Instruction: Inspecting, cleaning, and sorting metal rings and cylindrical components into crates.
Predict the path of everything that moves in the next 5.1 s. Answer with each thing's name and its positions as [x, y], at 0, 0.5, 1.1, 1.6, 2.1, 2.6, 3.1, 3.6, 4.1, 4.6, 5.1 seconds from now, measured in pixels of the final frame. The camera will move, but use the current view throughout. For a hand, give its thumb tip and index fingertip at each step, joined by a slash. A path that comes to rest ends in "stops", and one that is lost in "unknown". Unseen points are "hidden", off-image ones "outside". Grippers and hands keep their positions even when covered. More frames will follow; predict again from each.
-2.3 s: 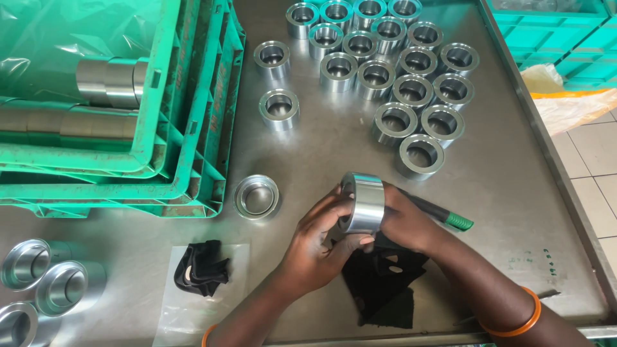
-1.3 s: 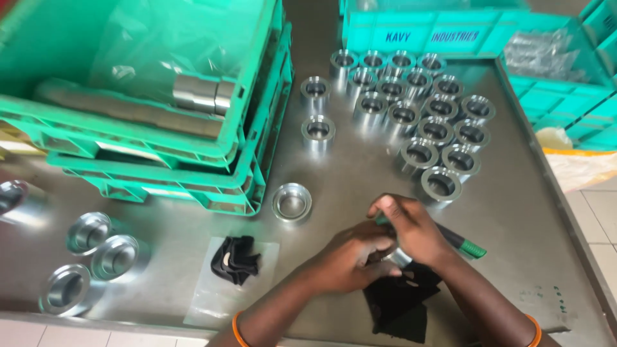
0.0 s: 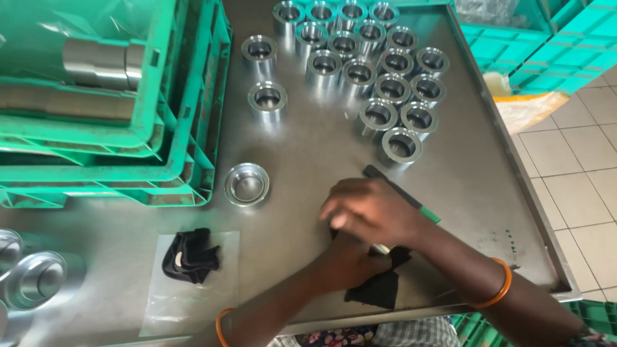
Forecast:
shiny metal ring: [378, 249] [385, 242] [379, 248] [380, 249] [383, 238] [376, 241] [380, 246] [363, 225] [359, 196] stops
left hand: [386, 263]/[383, 246] [388, 261]/[383, 245] [385, 271]/[385, 239] [384, 271]/[386, 243] [392, 267]/[387, 237] [392, 274]/[382, 235] [384, 274]/[377, 241] [373, 258]/[364, 222] [362, 231]/[362, 207] [358, 226]/[366, 205] [352, 220]/[365, 202]
right hand: [336, 221]/[330, 218] [343, 208]/[333, 209] [357, 186]/[342, 206] [360, 186]/[347, 203] [356, 175]/[340, 190] [348, 181]/[339, 188] [357, 187]/[338, 198] [351, 204]/[347, 190] [353, 199]/[342, 175] [357, 198]/[345, 174] [356, 199]/[348, 165]

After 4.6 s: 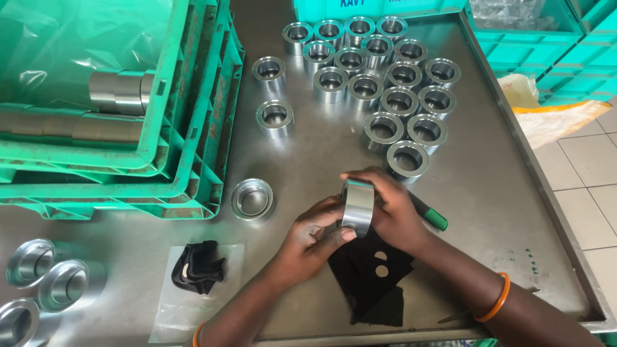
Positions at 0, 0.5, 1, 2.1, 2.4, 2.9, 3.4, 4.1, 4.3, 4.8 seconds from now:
shiny metal ring: [357, 207] [363, 204] [342, 238] [345, 202] [327, 190] [321, 216] [306, 209] [298, 205] [301, 198] outside
left hand: [352, 235]/[361, 214] [346, 229]/[361, 211] [338, 220]/[348, 225] [338, 214]/[345, 206] [286, 179]/[326, 176] [294, 179]/[327, 169] [292, 185]/[301, 162] [272, 180]/[301, 158] [267, 175]/[290, 155] [15, 253]/outside
right hand: [356, 207]/[343, 184] [356, 208]/[348, 175] [358, 222]/[334, 195] [353, 200]/[342, 178] [335, 212]/[336, 176] [325, 248]/[320, 205] [368, 174]/[371, 159] [366, 185]/[372, 182] [371, 186]/[375, 179] [366, 175]/[370, 164]

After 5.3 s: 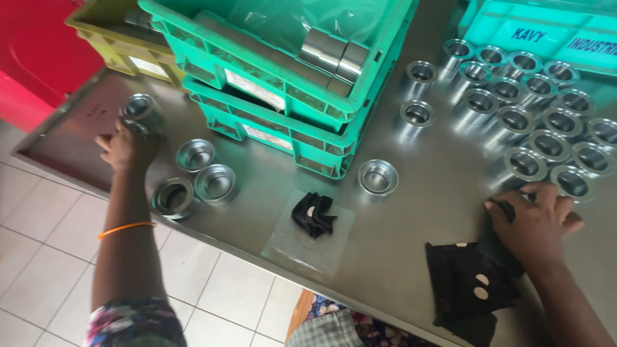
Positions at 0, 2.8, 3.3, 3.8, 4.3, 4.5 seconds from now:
shiny metal ring: [135, 133] [131, 166] [131, 166] [131, 166] hidden hidden
shiny metal ring: [533, 196] [533, 196] [533, 196] [527, 202] [508, 226] [510, 224]
right hand: [492, 214]/[499, 205] [488, 211]/[498, 186] [486, 220]/[494, 194] [495, 215]/[492, 193] [505, 219]/[501, 193] [499, 217]/[496, 194]

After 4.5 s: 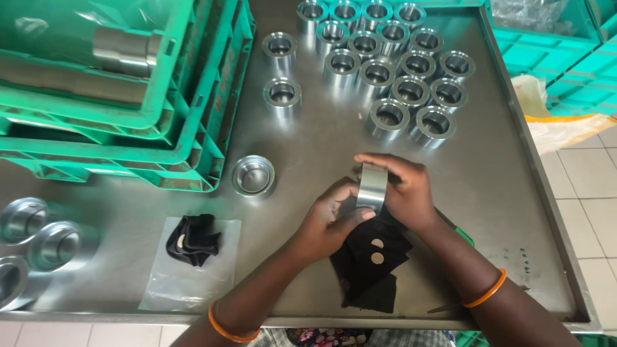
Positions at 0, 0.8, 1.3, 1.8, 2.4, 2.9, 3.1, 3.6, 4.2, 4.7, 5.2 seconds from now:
shiny metal ring: [371, 188] [352, 182] [365, 211] [377, 227] [386, 232] [387, 231] [387, 231] [386, 233] [379, 230] hidden hidden
left hand: [371, 214]/[371, 201] [368, 215]/[365, 182] [378, 239]/[377, 219] [387, 254]/[385, 231] [386, 258]/[393, 235] [378, 262]/[386, 243] [383, 258]/[392, 236] [389, 259]/[395, 232] [381, 248]/[390, 217] [383, 245]/[387, 224] [383, 246]/[388, 219]
right hand: [370, 180]/[358, 159] [361, 193]/[347, 190] [350, 202]/[344, 187] [377, 149]/[349, 172] [358, 181]/[336, 188] [333, 207]/[326, 197] [356, 178]/[341, 180] [354, 168]/[345, 175] [342, 186]/[335, 180] [337, 195]/[331, 182] [319, 216]/[318, 195]

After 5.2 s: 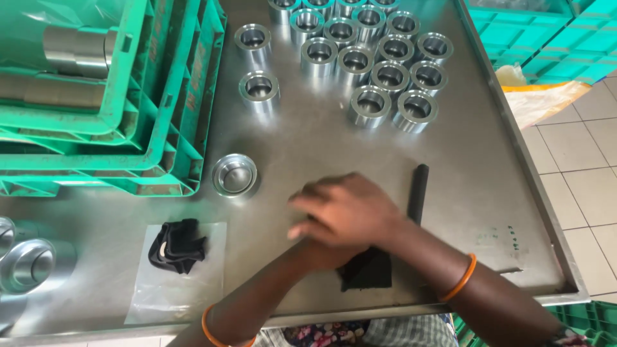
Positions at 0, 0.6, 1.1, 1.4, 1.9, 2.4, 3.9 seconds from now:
left hand: [368, 246]/[372, 218] [350, 214]/[345, 197] [349, 220]/[348, 193] [348, 218]/[346, 197] [347, 215]/[339, 185] [352, 208]/[349, 196] [380, 244]/[379, 217]
right hand: [299, 221]/[298, 200] [352, 164]/[338, 156] [349, 173]/[336, 156] [343, 179]/[327, 156] [337, 183]/[330, 189] [351, 180]/[344, 174] [308, 231]/[306, 202]

